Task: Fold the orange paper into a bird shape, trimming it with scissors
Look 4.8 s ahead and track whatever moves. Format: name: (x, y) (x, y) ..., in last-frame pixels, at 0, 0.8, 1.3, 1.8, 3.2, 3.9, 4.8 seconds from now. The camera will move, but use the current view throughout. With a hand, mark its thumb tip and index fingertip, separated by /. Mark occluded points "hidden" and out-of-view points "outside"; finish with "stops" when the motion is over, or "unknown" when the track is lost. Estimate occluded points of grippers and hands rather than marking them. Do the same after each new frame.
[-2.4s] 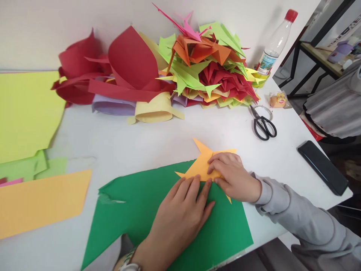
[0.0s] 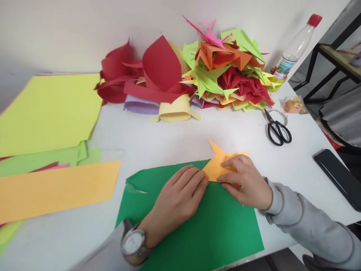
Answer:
orange folded paper bird: (218, 166) (222, 165) (222, 168) (222, 168) (215, 174) (211, 173) (217, 174)
left hand: (204, 184)/(209, 182) (216, 190)/(217, 188) (207, 188)/(212, 187) (198, 181)/(204, 183) (208, 205)/(213, 199) (206, 200)/(211, 199) (212, 203)/(211, 184)
right hand: (224, 183)/(217, 181) (222, 182)/(222, 186) (221, 185)/(225, 192) (223, 184)/(224, 190) (222, 197)/(225, 204) (223, 189)/(225, 198) (229, 176)/(224, 175)

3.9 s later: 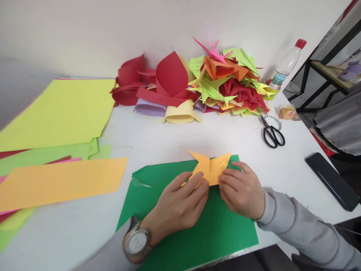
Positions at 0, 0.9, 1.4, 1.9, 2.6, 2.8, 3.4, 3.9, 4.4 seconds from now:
left hand: (205, 192)/(209, 193) (210, 196)/(210, 178) (207, 188)/(212, 186) (204, 181)/(209, 182) (198, 185)/(213, 180) (205, 188)/(212, 181) (212, 190)/(207, 190) (212, 185)/(209, 189) (196, 193)/(204, 200)
right hand: (220, 184)/(222, 193) (226, 171)/(222, 171) (220, 186)/(215, 186) (219, 187)/(216, 189) (211, 214)/(208, 200) (222, 189)/(216, 193) (222, 193)/(214, 191) (215, 187)/(217, 188) (216, 179)/(222, 182)

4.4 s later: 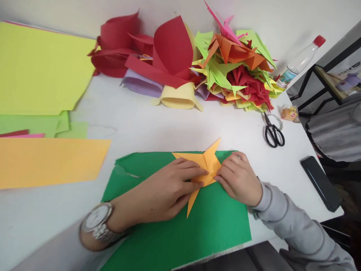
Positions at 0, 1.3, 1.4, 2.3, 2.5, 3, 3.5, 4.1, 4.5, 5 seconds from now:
left hand: (193, 188)/(201, 196) (196, 191)/(207, 193) (196, 191)/(206, 193) (193, 192)/(210, 191) (195, 191)/(207, 191) (187, 186)/(207, 187) (202, 196)/(216, 184) (205, 197)/(213, 183) (206, 197)/(214, 183) (208, 195)/(212, 184)
right hand: (215, 175)/(220, 178) (208, 169)/(217, 168) (208, 168)/(217, 168) (209, 167)/(217, 169) (209, 167)/(217, 169) (209, 167)/(216, 168) (209, 168)/(217, 169) (213, 166)/(215, 166) (215, 174)/(209, 161) (222, 174)/(207, 160)

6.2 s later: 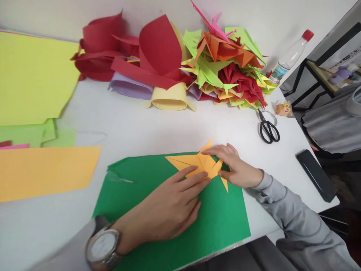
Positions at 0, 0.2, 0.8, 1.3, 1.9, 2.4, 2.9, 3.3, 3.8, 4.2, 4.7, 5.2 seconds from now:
left hand: (204, 201)/(211, 193) (204, 200)/(204, 201) (200, 201)/(197, 207) (202, 202)/(195, 209) (196, 199)/(193, 211) (195, 194)/(201, 195) (202, 196)/(204, 188) (200, 197)/(200, 195) (199, 187)/(205, 178) (201, 189)/(205, 182) (200, 189)/(202, 186) (202, 191)/(204, 186)
right hand: (225, 173)/(201, 154) (226, 173)/(200, 155) (229, 172)/(202, 156) (203, 182)/(202, 151) (225, 171)/(202, 153) (217, 169)/(212, 157) (211, 176)/(207, 157) (222, 165)/(213, 158) (227, 168)/(223, 175) (221, 172)/(216, 175) (218, 169)/(218, 169) (217, 165)/(219, 168)

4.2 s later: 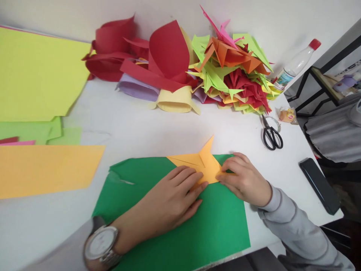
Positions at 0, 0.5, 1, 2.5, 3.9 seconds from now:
left hand: (202, 195)/(206, 188) (201, 195)/(203, 192) (203, 197)/(205, 192) (200, 195)/(201, 193) (202, 201)/(201, 196)
right hand: (222, 178)/(217, 181) (220, 174)/(219, 175) (219, 171)/(221, 174) stops

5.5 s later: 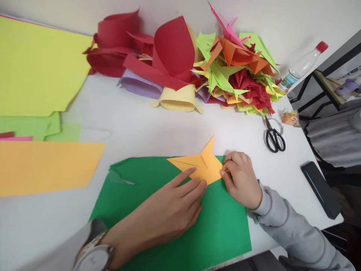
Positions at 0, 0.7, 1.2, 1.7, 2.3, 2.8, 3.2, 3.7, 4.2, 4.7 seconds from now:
left hand: (205, 202)/(204, 197) (203, 203)/(204, 196) (204, 205)/(207, 195) (205, 202)/(207, 196) (206, 201)/(208, 195) (202, 200)/(209, 196) (204, 198)/(213, 190) (217, 201)/(217, 192) (214, 203)/(213, 196) (211, 206)/(207, 198)
right hand: (223, 170)/(223, 175) (223, 169)/(222, 174) (224, 169)/(222, 173) (224, 169)/(222, 173) (223, 169)/(222, 173) (223, 169)/(222, 173) (224, 169)/(222, 173) (223, 170)/(223, 172) (226, 173)/(223, 157) (231, 169)/(226, 155)

